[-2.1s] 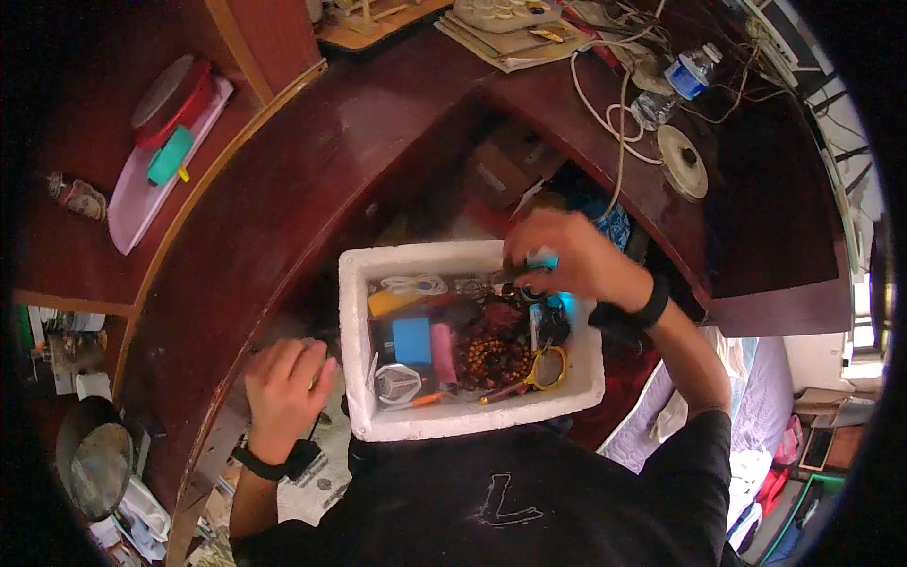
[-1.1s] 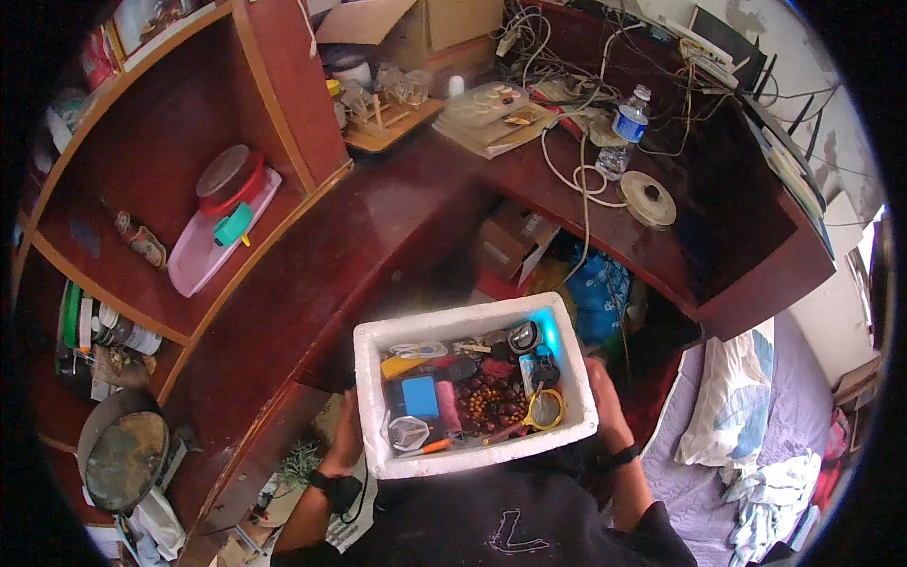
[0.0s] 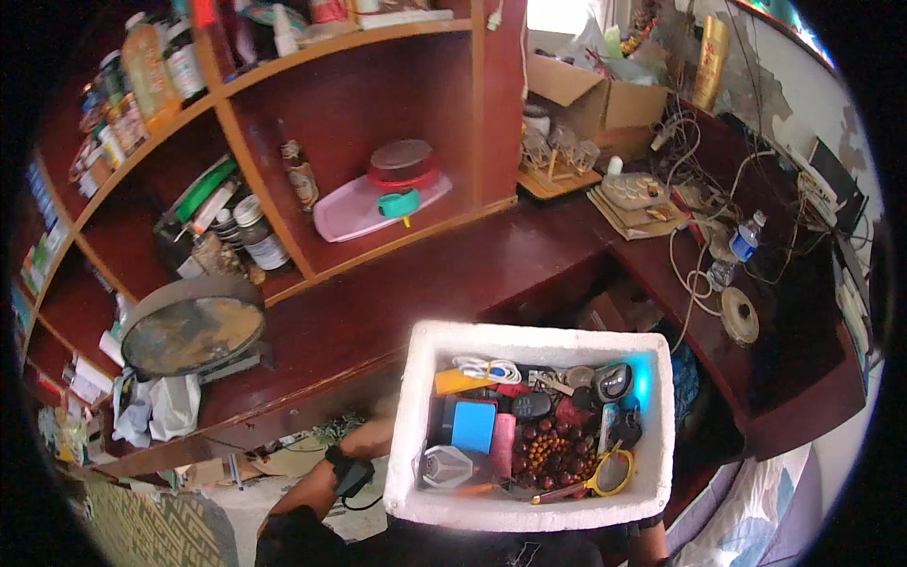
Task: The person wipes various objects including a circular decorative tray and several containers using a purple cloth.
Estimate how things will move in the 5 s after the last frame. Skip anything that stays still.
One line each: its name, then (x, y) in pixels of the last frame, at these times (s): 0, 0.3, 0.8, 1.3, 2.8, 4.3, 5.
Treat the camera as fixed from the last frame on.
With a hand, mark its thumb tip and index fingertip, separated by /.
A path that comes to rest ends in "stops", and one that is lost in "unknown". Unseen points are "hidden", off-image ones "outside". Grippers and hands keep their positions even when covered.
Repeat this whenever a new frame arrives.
white foam box of odds and ends: (531, 425) (489, 381) (432, 303) (427, 286) (414, 251) (423, 260) (436, 257)
left hand: (415, 431)/(420, 419) (369, 420)/(374, 393) (325, 365)/(340, 349) (312, 323)/(343, 312) (291, 455)/(300, 449) (300, 319)/(314, 295) (306, 315)/(317, 299)
right hand: (633, 442)/(626, 430) (603, 395)/(594, 377) (541, 314)/(531, 278) (553, 253)/(526, 249) (532, 221)/(514, 222) (549, 259)/(531, 247) (555, 252)/(545, 241)

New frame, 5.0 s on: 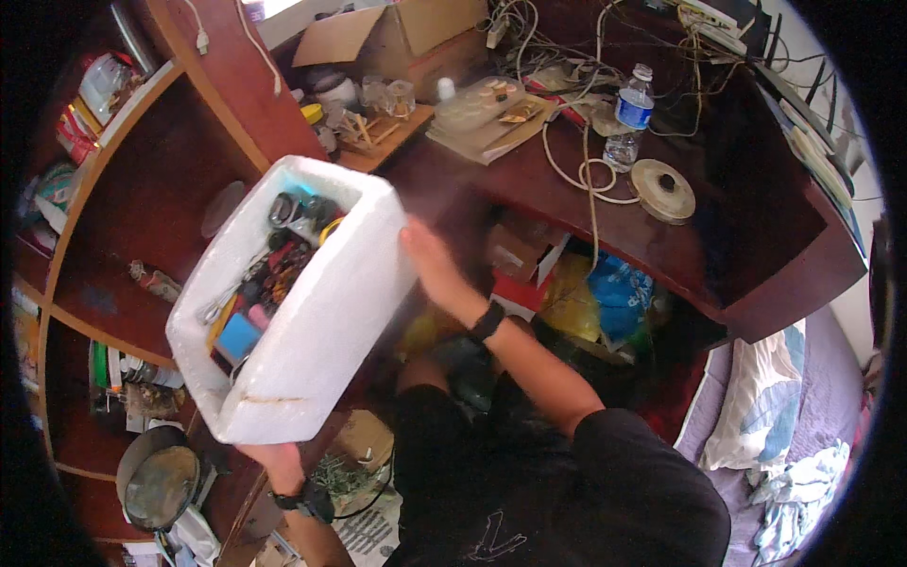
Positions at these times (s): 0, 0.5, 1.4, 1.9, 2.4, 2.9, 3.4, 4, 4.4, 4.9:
white foam box of odds and ends: (291, 301) (327, 258) (342, 257) (342, 254) (361, 227) (377, 215) stops
teal tape measure with yellow strap: hidden hidden hidden hidden (206, 286) (206, 286) (219, 271) (206, 278) (177, 467) (367, 563)
purple cloth: hidden hidden hidden (700, 232) (700, 232) (700, 232) (692, 219) (721, 231) (764, 389) (492, 435)
left hand: (226, 413)/(229, 389) (261, 366)/(253, 337) (277, 378)/(284, 353) (253, 360)/(266, 330) (300, 303)/(285, 282) (220, 244)/(223, 242) (258, 246)/(217, 243) (256, 254)/(206, 251) (194, 408)/(194, 355) (372, 520)/(333, 486)
right hand: (400, 230)/(391, 219) (496, 288)/(487, 276) (480, 168)/(446, 181) (479, 224)/(492, 195) (695, 240)/(711, 224) (709, 216)/(730, 193) (703, 221)/(719, 188) (707, 216)/(716, 198) (697, 276)/(725, 246) (514, 418)/(482, 369)

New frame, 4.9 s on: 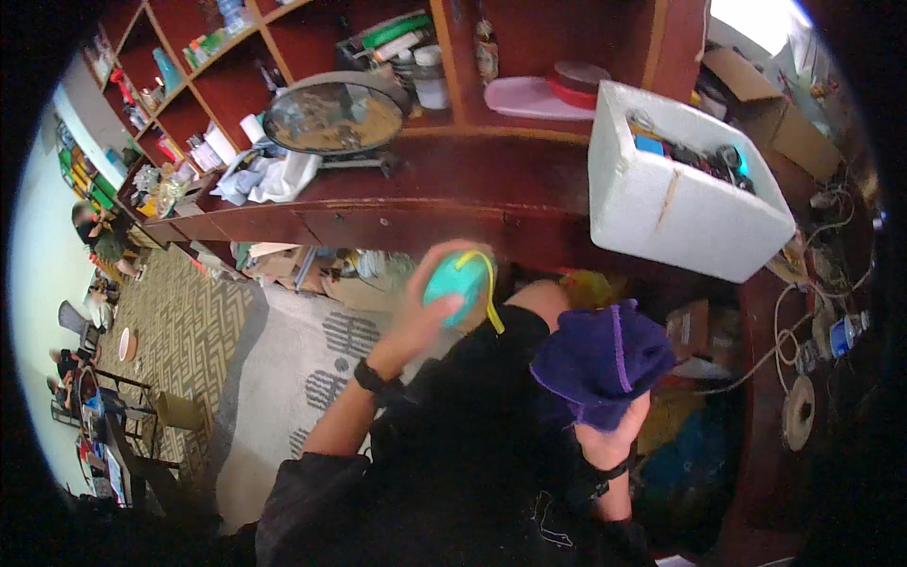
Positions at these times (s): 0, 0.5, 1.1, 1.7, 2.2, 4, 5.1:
teal tape measure with yellow strap: (455, 288) (615, 389) (609, 455) (546, 398) (508, 378) (512, 192) (459, 191)
purple cloth: (602, 361) (660, 344) (671, 406) (629, 401) (537, 394) (517, 132) (491, 223)
left hand: (463, 296)/(471, 252) (612, 366)/(630, 381) (625, 410)/(635, 441) (524, 357)/(556, 376) (512, 369)/(520, 344) (450, 385)/(453, 392) (394, 263)/(412, 257)
right hand: (614, 379)/(628, 336) (679, 455)/(708, 430) (683, 446)/(719, 424) (638, 402)/(634, 378) (538, 394)/(554, 372) (528, 200)/(553, 196) (458, 218)/(502, 184)

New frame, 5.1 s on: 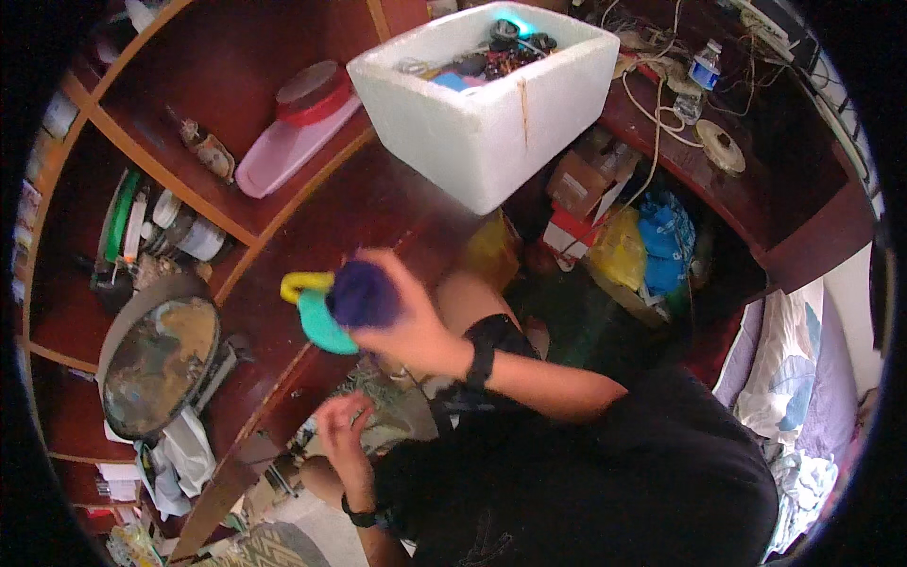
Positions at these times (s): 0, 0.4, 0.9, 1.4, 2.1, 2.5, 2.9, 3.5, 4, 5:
teal tape measure with yellow strap: (327, 318) (381, 434) (410, 441) (445, 449) (296, 259) (287, 256) (280, 254) stops
purple cloth: (363, 295) (417, 465) (424, 465) (440, 402) (509, 339) (503, 332) (484, 335) (477, 333) (473, 335) (253, 337)
clear plastic bowl: (308, 85) (308, 85) (308, 85) (308, 85) (308, 85) (308, 85) (314, 80) (303, 88) (277, 118) (252, 354)
left hand: (344, 418)/(345, 395) (398, 435)/(405, 407) (414, 440)/(426, 409) (440, 428)/(424, 386) (321, 270)/(297, 232) (323, 235)/(306, 201) (310, 94)/(307, 96) (295, 93)/(293, 94) (245, 157)/(248, 165) (279, 372)/(229, 332)
right hand: (351, 336)/(350, 264) (437, 462)/(405, 444) (441, 494)/(408, 456) (438, 398)/(419, 382) (519, 309)/(492, 318) (510, 303)/(487, 314) (491, 306)/(469, 315) (475, 315)/(457, 326) (474, 312)/(457, 321) (291, 346)/(258, 312)

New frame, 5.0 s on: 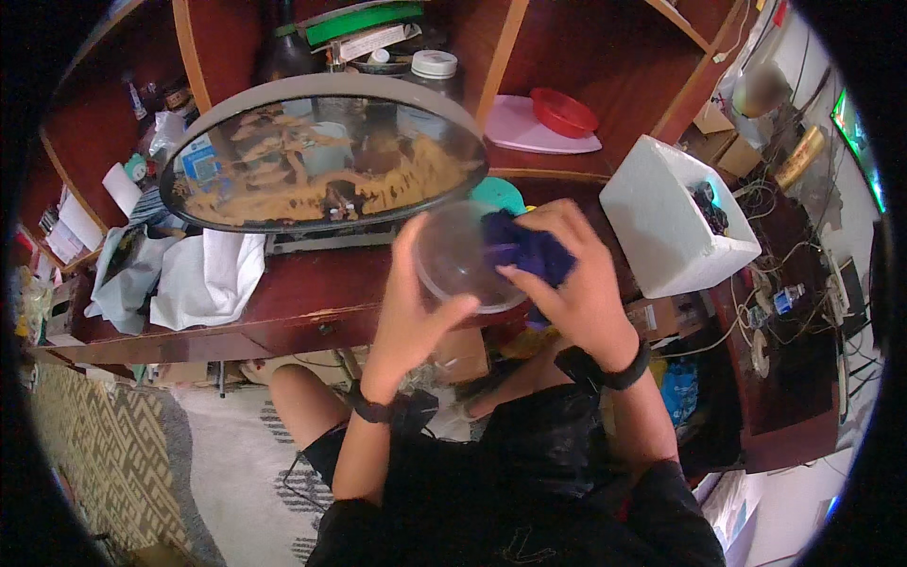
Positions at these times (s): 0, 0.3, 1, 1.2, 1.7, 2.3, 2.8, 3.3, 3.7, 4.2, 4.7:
purple cloth: (527, 248) (512, 263) (527, 276) (556, 232) (594, 212) (589, 215) (589, 215) (589, 215) (580, 213) (568, 123) (489, 109)
clear plastic bowl: (472, 257) (485, 261) (500, 249) (504, 244) (511, 229) (518, 231) (592, 112) (573, 110) stops
left hand: (474, 291)/(424, 214) (503, 318)/(451, 215) (513, 306)/(469, 210) (516, 301)/(467, 211) (487, 269)/(458, 216) (500, 285)/(481, 224) (492, 290)/(485, 241) (493, 292)/(489, 264) (485, 288)/(482, 267) (483, 290)/(481, 272) (485, 307)/(481, 285)
right hand: (515, 280)/(526, 233) (521, 288)/(516, 244) (540, 302)/(524, 258) (554, 257)/(558, 220) (592, 226)/(602, 193) (558, 251)/(560, 224) (634, 127)/(642, 118) (590, 114)/(595, 109) (564, 216)/(571, 191) (549, 135)/(552, 113) (477, 111)/(477, 109)

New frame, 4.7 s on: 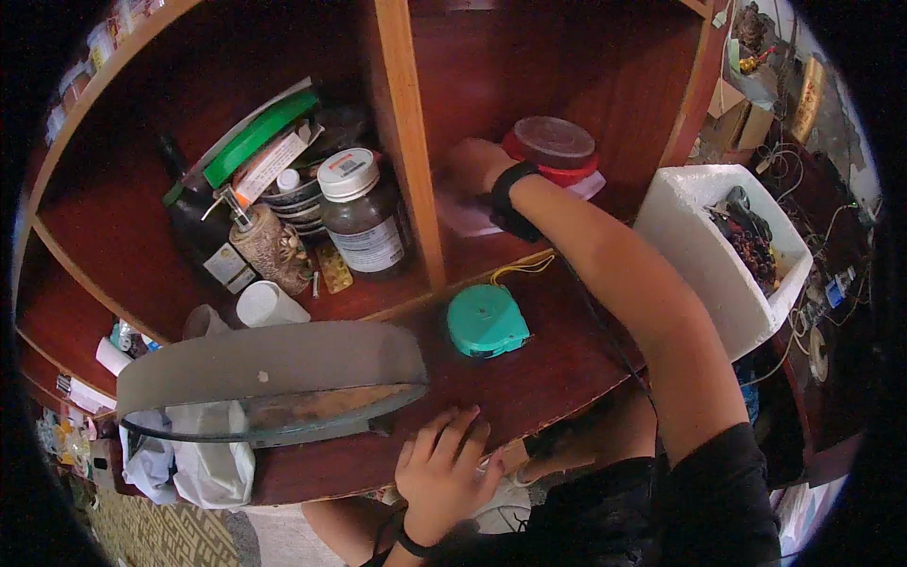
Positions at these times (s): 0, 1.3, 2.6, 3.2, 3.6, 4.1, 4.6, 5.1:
teal tape measure with yellow strap: (486, 320) (486, 320) (486, 320) (486, 320) (486, 320) (486, 320) (478, 312) (499, 212)
purple cloth: (451, 184) (497, 243) (464, 241) (516, 251) (514, 235) (551, 258) (571, 347) (571, 347)
left hand: (492, 452)/(483, 430) (486, 438)/(478, 422) (482, 437)/(475, 421) (480, 435)/(472, 421) (481, 438)/(474, 421) (485, 432)/(476, 416) (495, 435)/(486, 417) (504, 441)/(492, 418)
right hand: (445, 179)/(446, 174) (532, 272)/(474, 232) (464, 240)/(440, 213) (507, 229)/(489, 211) (518, 214)/(507, 200) (555, 253)/(542, 209) (500, 334)/(468, 276) (501, 221)/(498, 185)

